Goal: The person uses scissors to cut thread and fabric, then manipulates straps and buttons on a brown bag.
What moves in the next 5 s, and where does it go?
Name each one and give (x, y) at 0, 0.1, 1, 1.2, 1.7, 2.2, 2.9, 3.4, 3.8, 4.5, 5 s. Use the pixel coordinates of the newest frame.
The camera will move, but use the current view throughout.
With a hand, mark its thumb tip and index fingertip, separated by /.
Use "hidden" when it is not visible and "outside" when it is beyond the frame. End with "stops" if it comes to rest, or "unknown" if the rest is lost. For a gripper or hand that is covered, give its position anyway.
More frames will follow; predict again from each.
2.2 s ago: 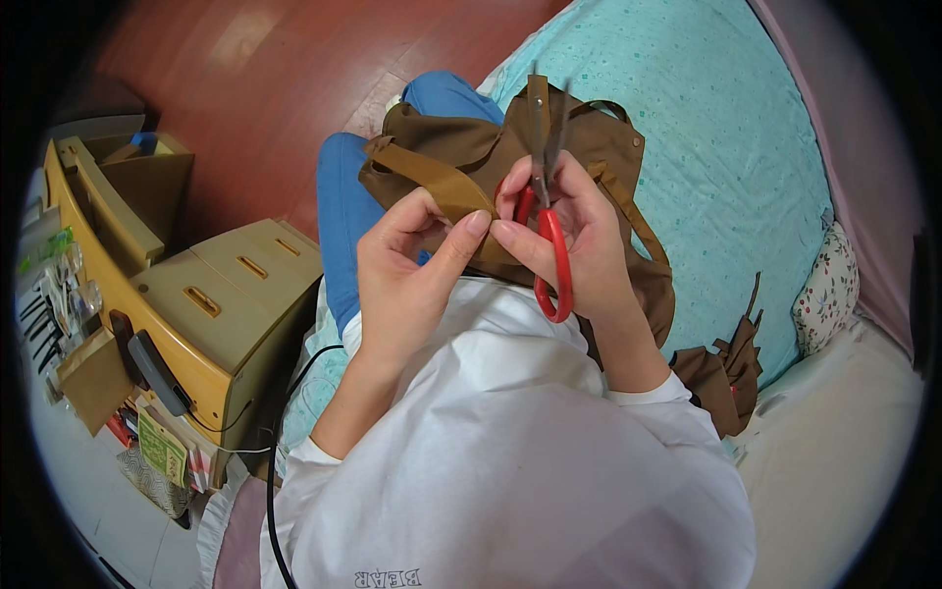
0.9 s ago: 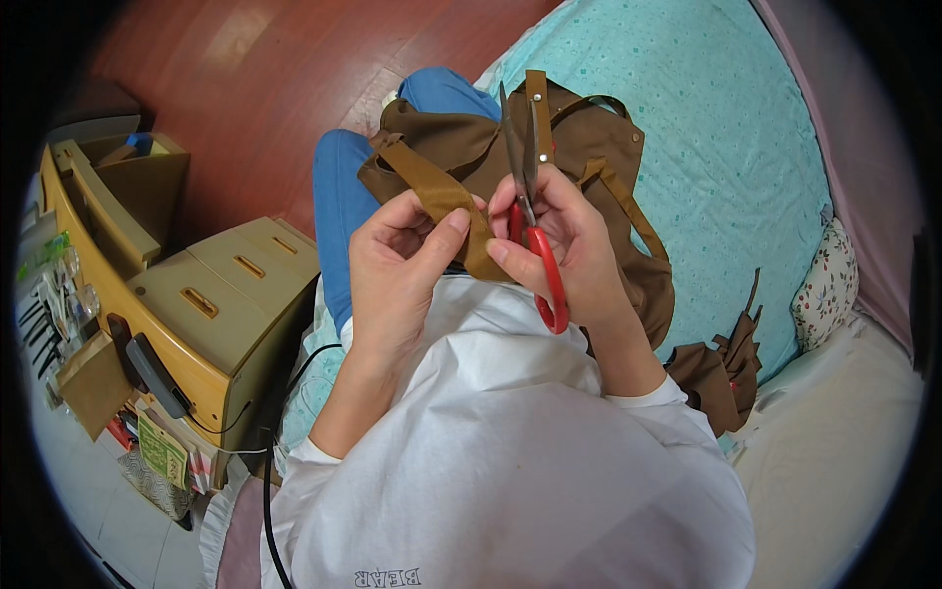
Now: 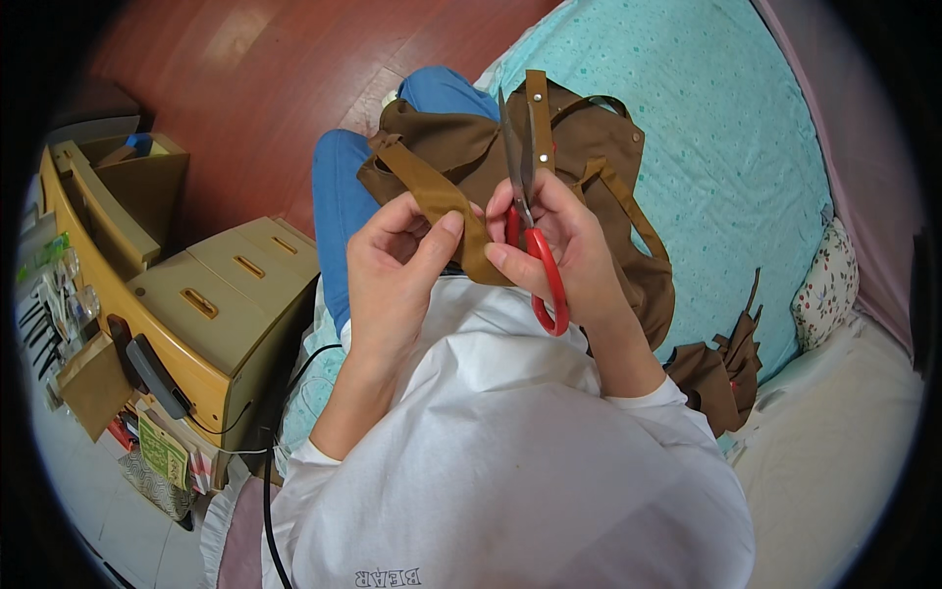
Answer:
red-handled scissors: (527, 222) (516, 236) (683, 172) (707, 189) (701, 203) stops
brown fabric bag with straps: (486, 165) (479, 167) (522, 192) (522, 192) (519, 192) (515, 202) (534, 182) (541, 188) (535, 199) (556, 212) (550, 208)
left hand: (457, 216)/(465, 199) (450, 228)/(458, 211) (383, 253)/(393, 250) (368, 255)/(377, 253) (357, 254)/(366, 253) (349, 250)/(357, 258) (281, 207)/(290, 177) (221, 194)/(237, 133) (214, 185)/(236, 123) (489, 174)/(480, 128) (356, 87)/(373, 111)
right hand: (492, 253)/(498, 208) (485, 274)/(488, 229) (689, 164)/(686, 160) (703, 185)/(707, 186) (590, 199)/(575, 233) (564, 177)/(549, 173) (667, 107)/(644, 91) (593, 10)/(576, 34) (612, 33)/(595, 49) (630, 93)/(591, 113) (617, 95)/(596, 119)

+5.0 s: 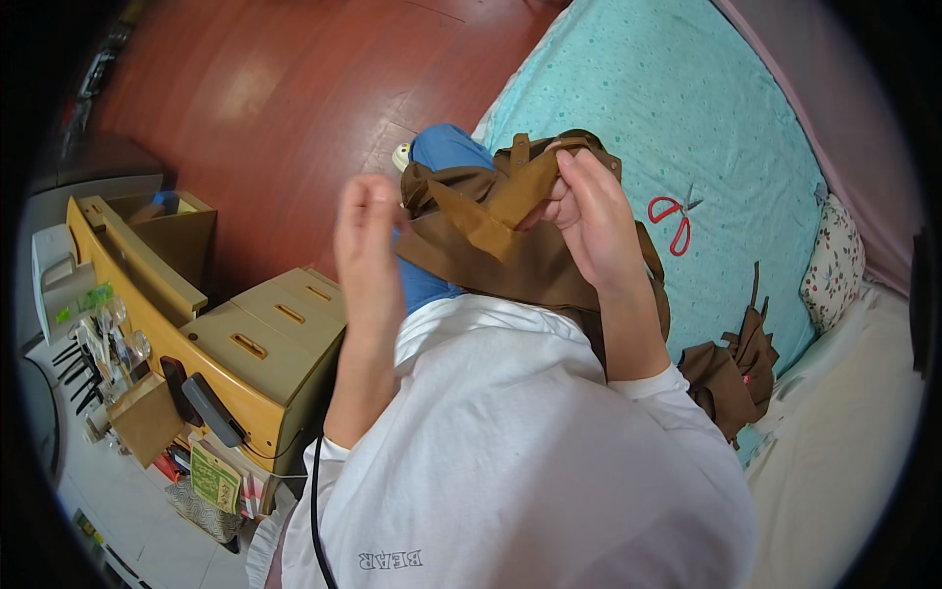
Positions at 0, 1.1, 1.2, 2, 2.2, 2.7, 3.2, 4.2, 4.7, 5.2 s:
brown fabric bag with straps: (527, 250) (519, 260) (520, 261) (532, 254) (534, 255) (535, 255) (534, 264) (519, 254) (508, 264) (507, 260)
left hand: (382, 183)/(396, 198) (323, 131)/(352, 137) (317, 132)/(346, 136) (518, 242)/(523, 217) (513, 240)/(517, 214) (506, 244)/(512, 215) (495, 250)/(506, 252) (402, 234)/(404, 232) (375, 255)/(379, 254) (375, 262)/(377, 264)
right hand: (565, 157)/(552, 179) (554, 224)/(544, 236) (560, 228)/(549, 236) (548, 199)/(527, 184) (544, 197)/(526, 185) (541, 202)/(544, 198) (537, 216)/(544, 213) (557, 233)/(559, 242) (540, 232)/(537, 229) (540, 211)/(541, 219)

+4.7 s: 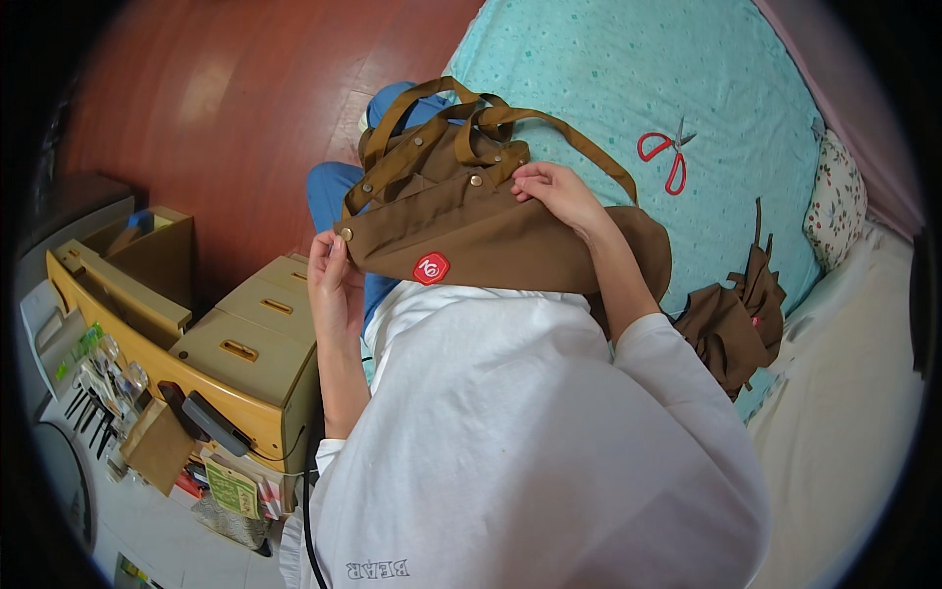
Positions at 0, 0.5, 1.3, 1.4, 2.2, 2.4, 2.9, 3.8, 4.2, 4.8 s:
brown fabric bag with straps: (486, 224) (485, 219) (508, 222) (505, 223) (506, 224) (510, 228) (522, 197) stops
left hand: (337, 238)/(342, 236) (342, 244)/(345, 246) (490, 193)/(487, 188) (487, 193)/(487, 188) (488, 195)/(487, 189) (509, 211)/(510, 197) (530, 230)/(523, 202) (525, 227)/(523, 206) stops
right hand: (519, 183)/(516, 180) (516, 161)/(518, 169) (533, 150)/(519, 150) (533, 172)/(521, 175) (535, 203)/(528, 207) (531, 210)/(528, 210) (553, 230)/(553, 223) stops

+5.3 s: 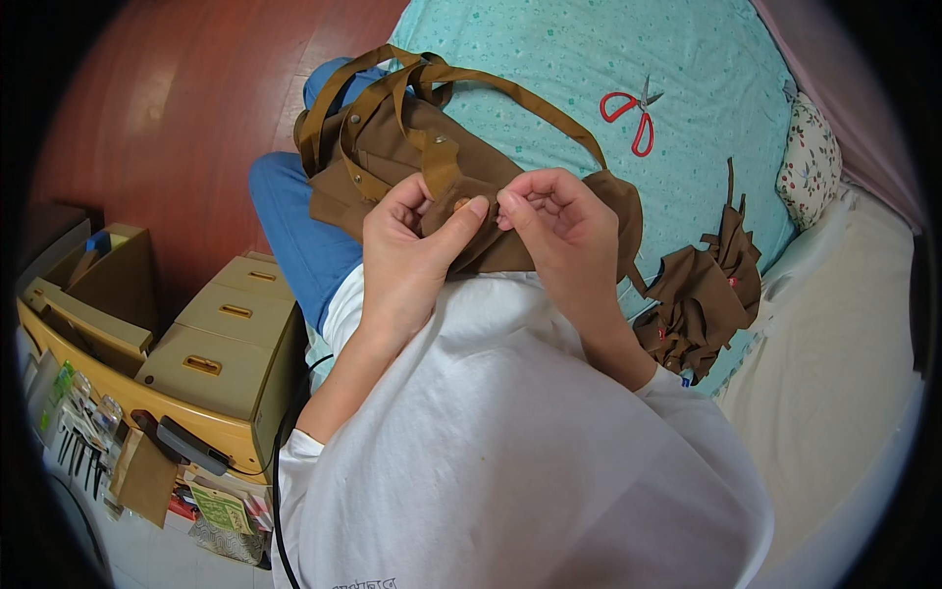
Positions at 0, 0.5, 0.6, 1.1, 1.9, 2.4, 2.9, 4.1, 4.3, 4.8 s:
brown fabric bag with straps: (471, 171) (473, 171) (472, 171) (472, 170) (470, 169) (473, 169) (469, 155) (520, 171) (510, 154) (535, 172)
left hand: (478, 201)/(472, 188) (478, 199)/(475, 186) (475, 197)/(474, 186) (474, 199)/(473, 180) (474, 197)/(472, 180) (470, 190)/(463, 170) (509, 213)/(496, 171) (524, 189)/(527, 145) (518, 194)/(513, 182) (511, 191)/(503, 182)
right hand: (510, 197)/(508, 195) (513, 199)/(508, 200) (514, 197)/(507, 199) (512, 190)/(508, 191) (511, 195)/(508, 194) (522, 181)/(515, 175) (524, 189)/(511, 182) (539, 181)/(536, 166) (536, 189)/(549, 167) (629, 121)/(648, 126)

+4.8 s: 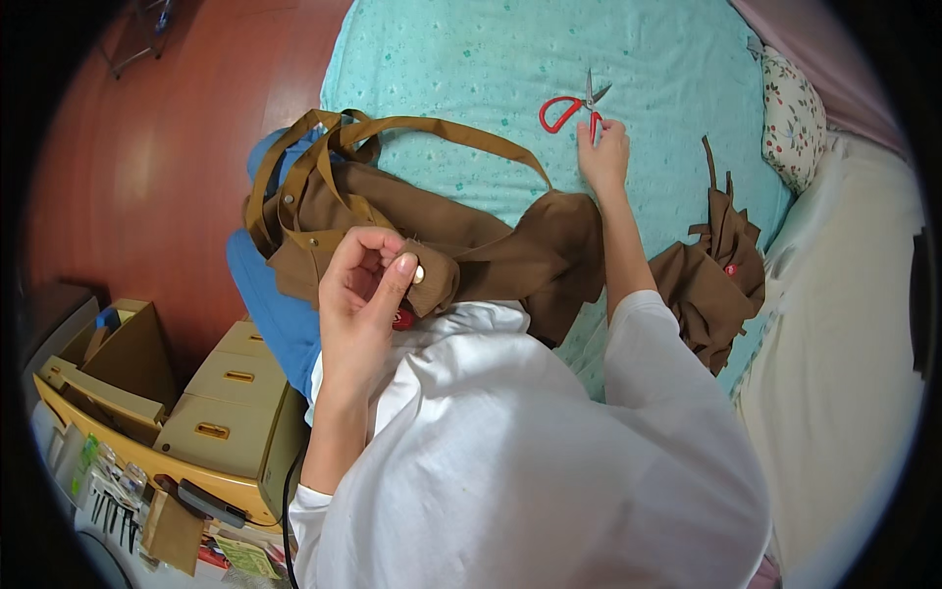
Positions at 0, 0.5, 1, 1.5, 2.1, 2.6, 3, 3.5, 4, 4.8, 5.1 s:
red-handled scissors: (584, 107) (584, 122) (487, 245) (430, 310) (423, 310) (422, 311) (426, 311) (428, 312) (448, 298) (435, 309) (434, 309)
brown fabric bag with straps: (434, 228) (425, 236) (383, 244) (365, 240) (368, 239) (370, 239) (372, 238) (372, 240) (368, 246) stops
left hand: (411, 257)/(402, 249) (404, 264)/(395, 254) (386, 281)/(383, 263) (382, 292)/(377, 272) (379, 295)/(376, 276) unknown
right hand: (573, 124)/(597, 124) (570, 129)/(584, 127) (476, 262)/(462, 240) (432, 329)/(424, 295) (426, 325)/(421, 292) (427, 323)/(423, 295) (427, 321)/(426, 298) (429, 323)/(429, 300) (428, 312)/(435, 295) (442, 319)/(429, 290) (442, 322)/(431, 291)

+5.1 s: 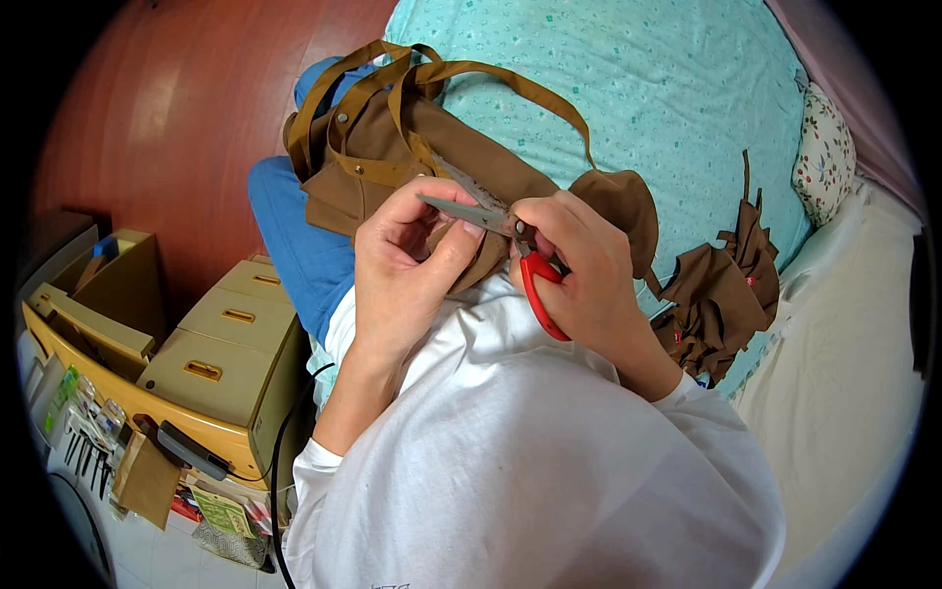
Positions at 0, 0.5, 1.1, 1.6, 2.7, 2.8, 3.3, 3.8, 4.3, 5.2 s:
red-handled scissors: (523, 241) (523, 244) (522, 246) (524, 247) (544, 193) (546, 189) (567, 165) (588, 173) (666, 101) (624, 100)
brown fabric bag with straps: (464, 152) (464, 152) (462, 156) (463, 157) (477, 185) (477, 185) (474, 199) (471, 188) (463, 197) (457, 184)
left hand: (478, 227)/(475, 202) (476, 231)/(471, 209) (475, 232)/(473, 214) (478, 230)/(471, 216) (460, 206)/(441, 148) (460, 205)/(441, 150) (408, 172)/(443, 174) (414, 200)/(416, 194) (426, 246)/(425, 248) (424, 181)/(406, 165)
right hand: (518, 261)/(521, 222) (513, 264)/(519, 229) (517, 264)/(518, 223) (525, 258)/(519, 224) (509, 227)/(514, 184) (509, 222)/(515, 178) (537, 184)/(532, 171) (555, 188)/(553, 174) (579, 80)/(597, 59) (452, 70)/(454, 44)

